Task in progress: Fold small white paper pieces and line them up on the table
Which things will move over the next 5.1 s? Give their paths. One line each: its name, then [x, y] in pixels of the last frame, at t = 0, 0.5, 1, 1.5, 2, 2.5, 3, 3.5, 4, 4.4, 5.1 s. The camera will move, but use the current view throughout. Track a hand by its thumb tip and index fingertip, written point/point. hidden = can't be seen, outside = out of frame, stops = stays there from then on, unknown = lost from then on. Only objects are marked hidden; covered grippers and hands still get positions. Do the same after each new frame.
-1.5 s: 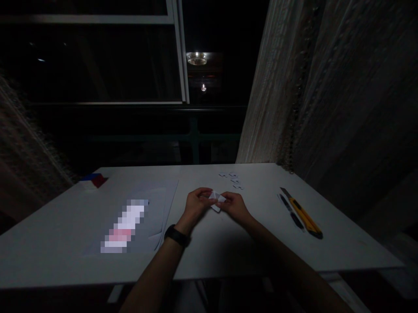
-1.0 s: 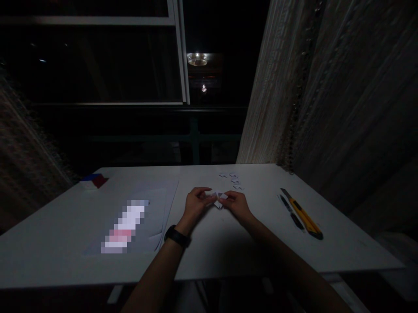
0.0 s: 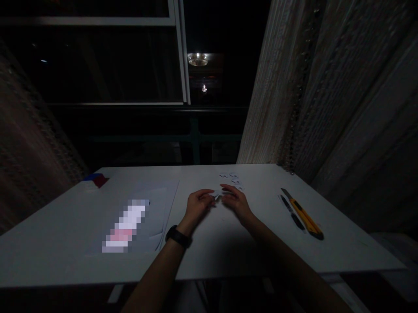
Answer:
left hand: [214, 198]/[215, 192] [217, 200]/[216, 195] [219, 202]/[217, 199] stops
right hand: [223, 199]/[222, 186] [221, 201]/[220, 195] [222, 201]/[221, 196] [222, 204]/[221, 199] stops

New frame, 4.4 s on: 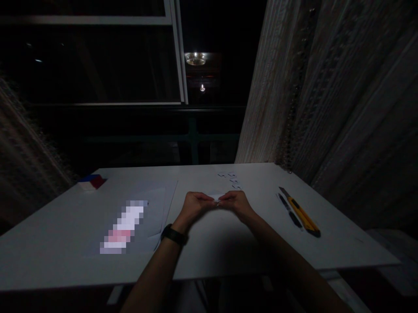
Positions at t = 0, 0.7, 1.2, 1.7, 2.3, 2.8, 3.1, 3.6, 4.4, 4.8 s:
left hand: [217, 204]/[213, 202] [217, 203]/[213, 199] [218, 202]/[213, 198] [218, 202]/[214, 193] [218, 202]/[212, 190] [219, 204]/[214, 192] [222, 206]/[218, 198] [219, 206]/[214, 196] [221, 211]/[219, 202] [220, 207]/[218, 202]
right hand: [219, 205]/[220, 201] [218, 205]/[221, 201] [219, 203]/[227, 194] [219, 202]/[229, 194] [217, 205]/[222, 192] [218, 209]/[220, 190] [218, 210]/[218, 190] [216, 212]/[217, 190] [218, 215]/[215, 194] [217, 214]/[214, 193]

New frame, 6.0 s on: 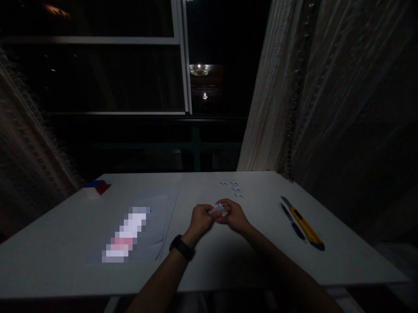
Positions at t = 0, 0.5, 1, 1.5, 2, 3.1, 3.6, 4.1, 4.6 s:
left hand: [220, 214]/[217, 216] [222, 211]/[219, 213] [223, 212]/[219, 212] [223, 213]/[218, 205] [220, 207]/[217, 205] [224, 213]/[222, 213] [225, 215]/[217, 202] [222, 214]/[214, 203] [219, 211]/[208, 205]
right hand: [218, 221]/[217, 206] [218, 217]/[220, 205] [219, 218]/[221, 202] [219, 219]/[220, 202] [220, 215]/[223, 198] [219, 218]/[220, 199] [218, 217]/[220, 200] stops

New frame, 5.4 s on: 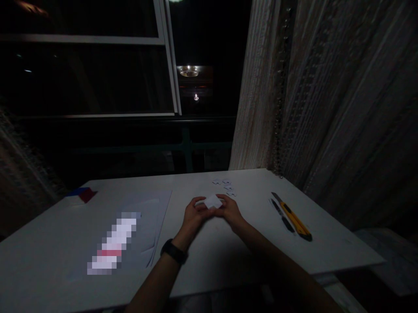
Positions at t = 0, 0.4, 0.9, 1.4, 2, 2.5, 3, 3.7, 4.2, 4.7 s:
left hand: [214, 211]/[207, 201] [209, 205]/[209, 205] [210, 206]/[209, 206] [207, 203]/[207, 203] [207, 204]/[206, 205] [204, 199]/[206, 201] [208, 203]/[208, 214] [208, 203]/[207, 197] [209, 206]/[206, 196] [210, 207]/[207, 198]
right hand: [212, 213]/[215, 199] [212, 207]/[214, 199] [212, 207]/[214, 199] [213, 206]/[216, 203] [213, 212]/[212, 204] [212, 206]/[211, 204] [217, 199]/[217, 208] [214, 207]/[211, 202] [213, 214]/[211, 204] [213, 212]/[212, 205]

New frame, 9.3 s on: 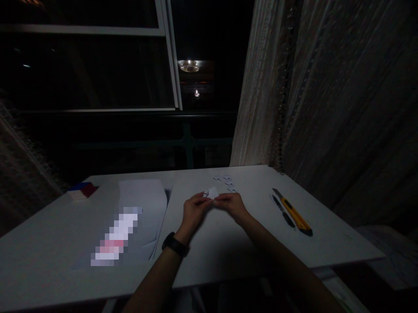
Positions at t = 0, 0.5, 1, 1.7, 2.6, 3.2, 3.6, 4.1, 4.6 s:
small folded white paper: [211, 194] [210, 194] [208, 195] [208, 197] [208, 198] [210, 202] [210, 206] [212, 209] [211, 211]
left hand: [212, 202]/[210, 200] [213, 201]/[208, 188] [211, 201]/[207, 197] [212, 201]/[207, 200] [211, 201]/[206, 192] [216, 210]/[211, 196] [217, 212]/[214, 200] [213, 210]/[213, 204] [219, 216]/[216, 205]

